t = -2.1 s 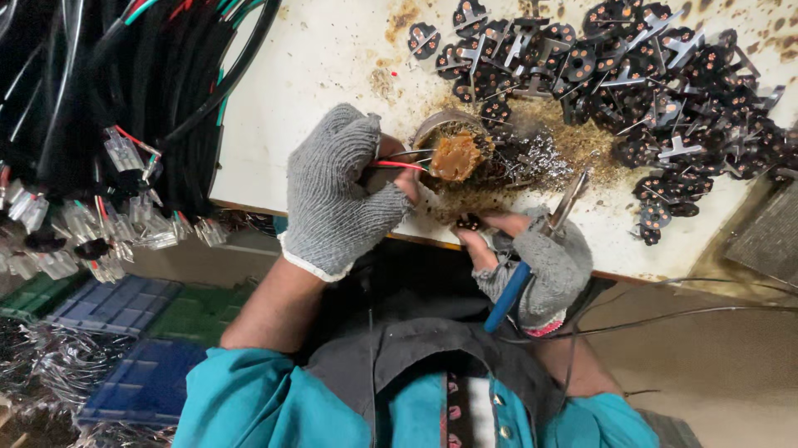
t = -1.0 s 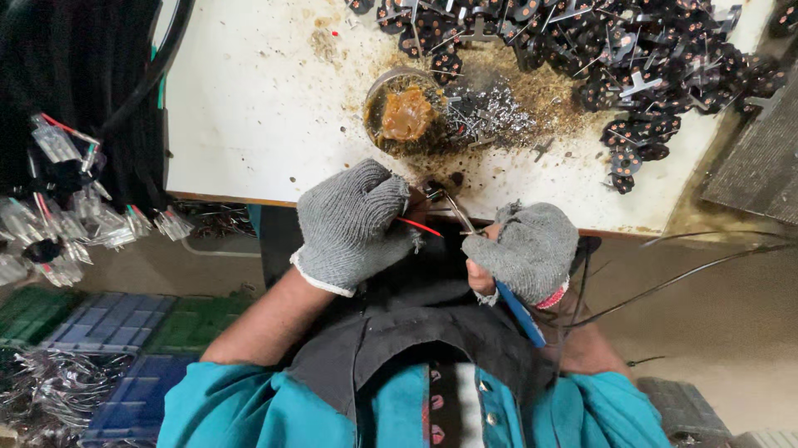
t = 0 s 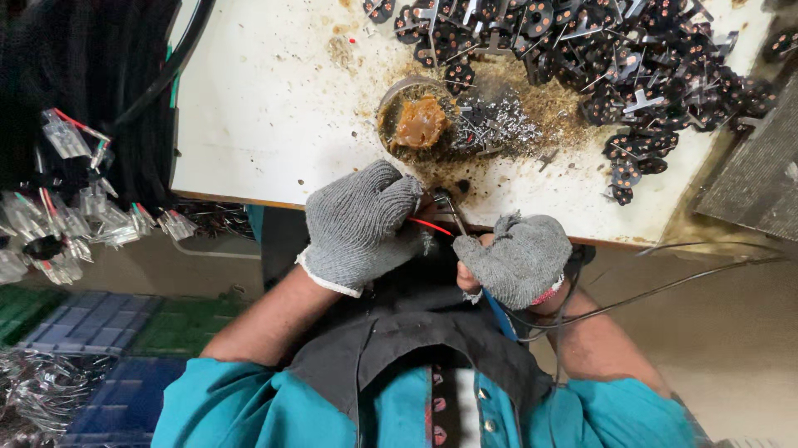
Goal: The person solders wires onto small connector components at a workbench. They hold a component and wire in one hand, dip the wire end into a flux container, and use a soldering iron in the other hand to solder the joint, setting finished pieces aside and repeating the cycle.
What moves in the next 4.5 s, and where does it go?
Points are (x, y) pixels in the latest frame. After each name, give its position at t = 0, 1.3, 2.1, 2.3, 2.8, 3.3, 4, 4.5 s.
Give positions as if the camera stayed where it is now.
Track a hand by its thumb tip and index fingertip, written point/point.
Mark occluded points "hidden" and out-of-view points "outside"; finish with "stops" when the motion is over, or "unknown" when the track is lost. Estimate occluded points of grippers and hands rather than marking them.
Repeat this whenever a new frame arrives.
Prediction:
blue-handled soldering iron: (481, 274) (488, 282) (476, 275) (480, 279) (535, 274) (547, 288) (522, 237) (523, 240)
left hand: (420, 224)/(419, 202) (416, 229)/(417, 211) (414, 231)/(418, 208) (418, 227)/(423, 208) (425, 230)/(417, 216) (422, 226)/(411, 219) (415, 237)/(410, 213) (415, 232)/(406, 215)
right hand: (464, 270)/(470, 265) (465, 277)/(464, 260) (469, 278)/(464, 261) (456, 272)/(461, 271) (513, 249)/(524, 228) (529, 262)/(545, 238) (464, 237)/(498, 213) (446, 237)/(506, 217)

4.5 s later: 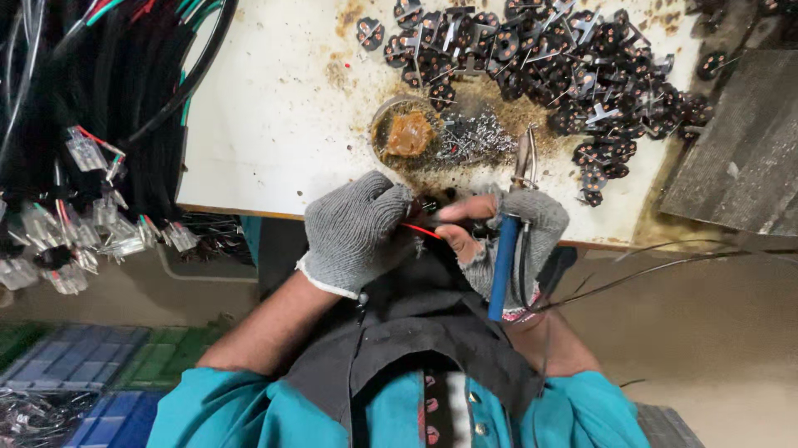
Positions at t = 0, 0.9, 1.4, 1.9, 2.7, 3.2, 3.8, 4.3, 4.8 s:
blue-handled soldering iron: (510, 225) (512, 238) (505, 250) (495, 258) (530, 210) (525, 214) (505, 269) (475, 246) (478, 227)
black cable with red, green and white wires: (403, 221) (408, 218) (399, 228) (391, 240) (327, 111) (331, 117) (382, 257) (402, 224) (410, 211)
round black connector with copper contacts: (429, 204) (434, 191) (424, 201) (415, 208) (355, 75) (354, 78) (422, 231) (428, 218) (425, 204)
left hand: (415, 226)/(407, 210) (423, 239)/(418, 231) (424, 253)/(414, 244) (417, 261)/(406, 254) (373, 132)/(353, 128) (375, 133)/(354, 134) (413, 294)/(395, 278) (412, 250)/(402, 235) (417, 231)/(414, 212)
right hand: (443, 228)/(494, 206) (449, 242)/(504, 222) (441, 245)/(456, 240) (436, 249)/(441, 245) (470, 194)/(530, 185) (470, 198)/(527, 192) (443, 248)/(462, 232) (441, 228)/(442, 221) (441, 220)/(449, 210)

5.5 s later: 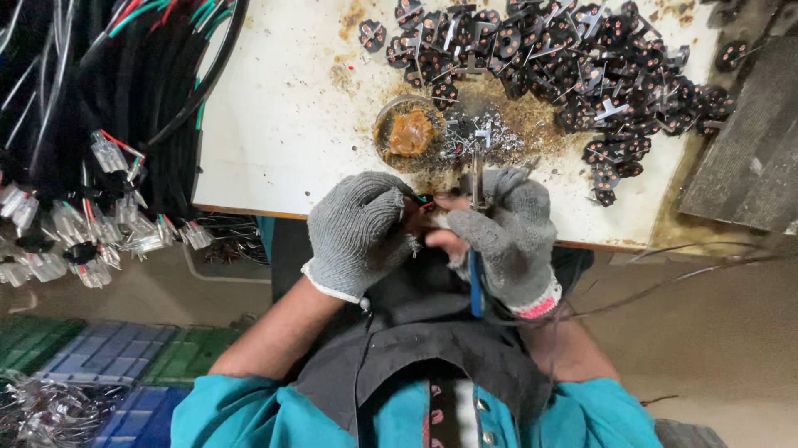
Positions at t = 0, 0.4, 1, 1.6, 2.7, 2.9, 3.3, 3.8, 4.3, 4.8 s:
blue-handled soldering iron: (475, 234) (474, 272) (464, 271) (472, 277) (464, 272) (467, 273) (485, 230) (475, 222) (481, 220) (626, 271)
black cable with red, green and white wires: (409, 207) (405, 200) (405, 195) (407, 207) (405, 196) (407, 198) (407, 199) (406, 196) (379, 207) outside
left hand: (413, 227)/(405, 208) (410, 212)/(400, 202) (407, 205)/(399, 196) (408, 225)/(397, 212) (412, 202)/(399, 196) (407, 207)/(400, 196) (405, 206)/(397, 198) (406, 199)/(399, 189) (383, 232)/(377, 194) (409, 85)/outside
right hand: (433, 236)/(442, 211) (446, 269)/(449, 248) (447, 273)/(444, 248) (454, 269)/(450, 251) (454, 276)/(444, 255) (451, 267)/(447, 251) (453, 220)/(460, 201) (434, 207)/(429, 191) (435, 212)/(456, 194) (564, 227)/(585, 213)

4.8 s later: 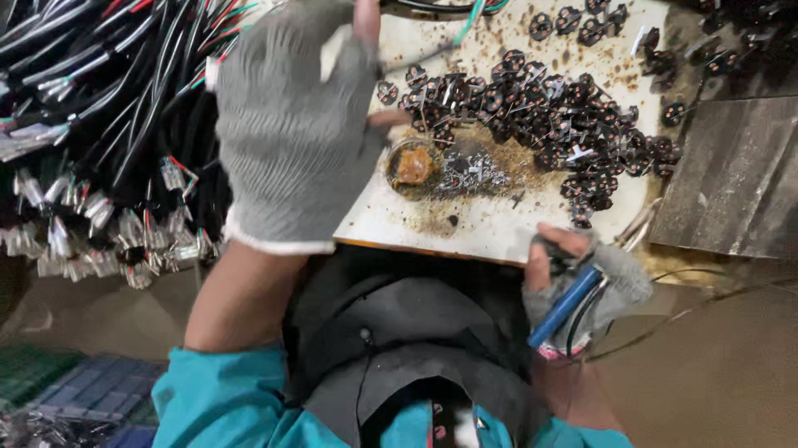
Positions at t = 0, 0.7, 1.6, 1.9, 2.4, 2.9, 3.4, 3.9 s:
blue-handled soldering iron: (590, 276) (586, 227) (480, 250) (485, 268) (499, 242) (479, 241) (466, 237) (463, 246)
black cable with red, green and white wires: (399, 65) outside outside outside outside outside outside hidden
round black connector with copper contacts: hidden (549, 190) (416, 248) (417, 248) (416, 235) (431, 220) stops
black cable with red, green and white wires: (260, 113) (260, 113) (260, 113) (260, 113) (260, 113) (260, 113) (251, 125) (164, 169)
left hand: (414, 117)/(384, 60) (404, 263)/(411, 251) (399, 268)/(425, 245) (405, 263)/(406, 243) (402, 239)/(407, 224) (404, 299)/(403, 286) (239, 142)/(222, 141) (179, 163)/(169, 165)
right hand: (538, 240)/(555, 230) (549, 202)/(562, 199) (433, 244)/(469, 222) (442, 263)/(441, 251) (460, 202)/(469, 192) (432, 230)/(451, 220) (427, 226)/(443, 216) (421, 229)/(440, 216)

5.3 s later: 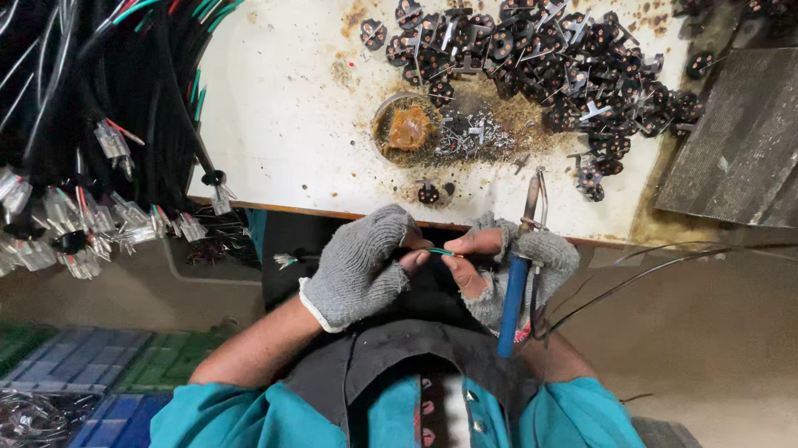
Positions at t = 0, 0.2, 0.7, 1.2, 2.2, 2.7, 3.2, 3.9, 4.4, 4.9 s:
blue-handled soldering iron: (520, 261) (511, 276) (509, 305) (501, 292) (502, 263) (507, 259) (485, 203) (483, 235) (476, 255) (473, 263)
black cable with red, green and white wires: (414, 251) (413, 250) (402, 264) (403, 250) (404, 251) (391, 260) (347, 129) (388, 214) (395, 214) (400, 210)
left hand: (422, 260)/(416, 246) (418, 264)/(411, 249) (416, 280)/(431, 233) (419, 256)/(410, 266) (421, 264)/(407, 255) (407, 247)/(388, 246) (376, 125)/(360, 116) (401, 222)/(395, 210) (410, 218)/(402, 204) (409, 225)/(400, 199)
right hand: (450, 256)/(457, 245) (447, 260)/(463, 257) (445, 291)/(448, 278) (436, 282)/(441, 267) (435, 256)/(442, 253) (444, 237)/(452, 234) (440, 185)/(460, 190) (423, 235)/(450, 213) (457, 250)/(469, 220) (447, 255)/(448, 242)

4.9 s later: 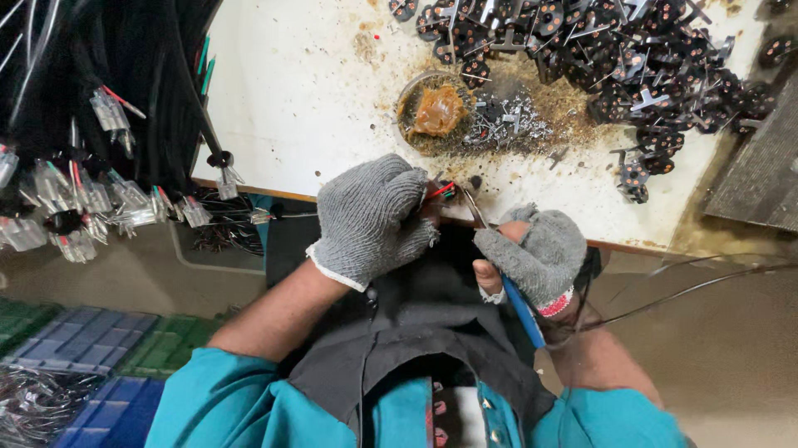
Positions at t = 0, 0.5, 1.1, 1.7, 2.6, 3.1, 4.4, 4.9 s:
blue-handled soldering iron: (503, 268) (497, 262) (486, 262) (493, 267) (526, 252) (499, 210) (522, 212) (515, 221)
black cable with red, green and white wires: (420, 204) (424, 199) (425, 194) (425, 193) (424, 196) (427, 187) (416, 197) (417, 197)
left hand: (433, 220)/(425, 191) (436, 215)/(427, 186) (434, 213)/(426, 183) (437, 208)/(427, 179) (436, 208)/(421, 191) (432, 205)/(421, 181) (420, 216)/(416, 204) (415, 225)/(416, 207)
right hand: (472, 257)/(475, 242) (473, 253)/(475, 231) (467, 250)/(470, 236) (469, 252)/(476, 238) (493, 231)/(492, 224) (465, 183)/(459, 172) (445, 213)/(462, 199) (447, 216)/(467, 208)

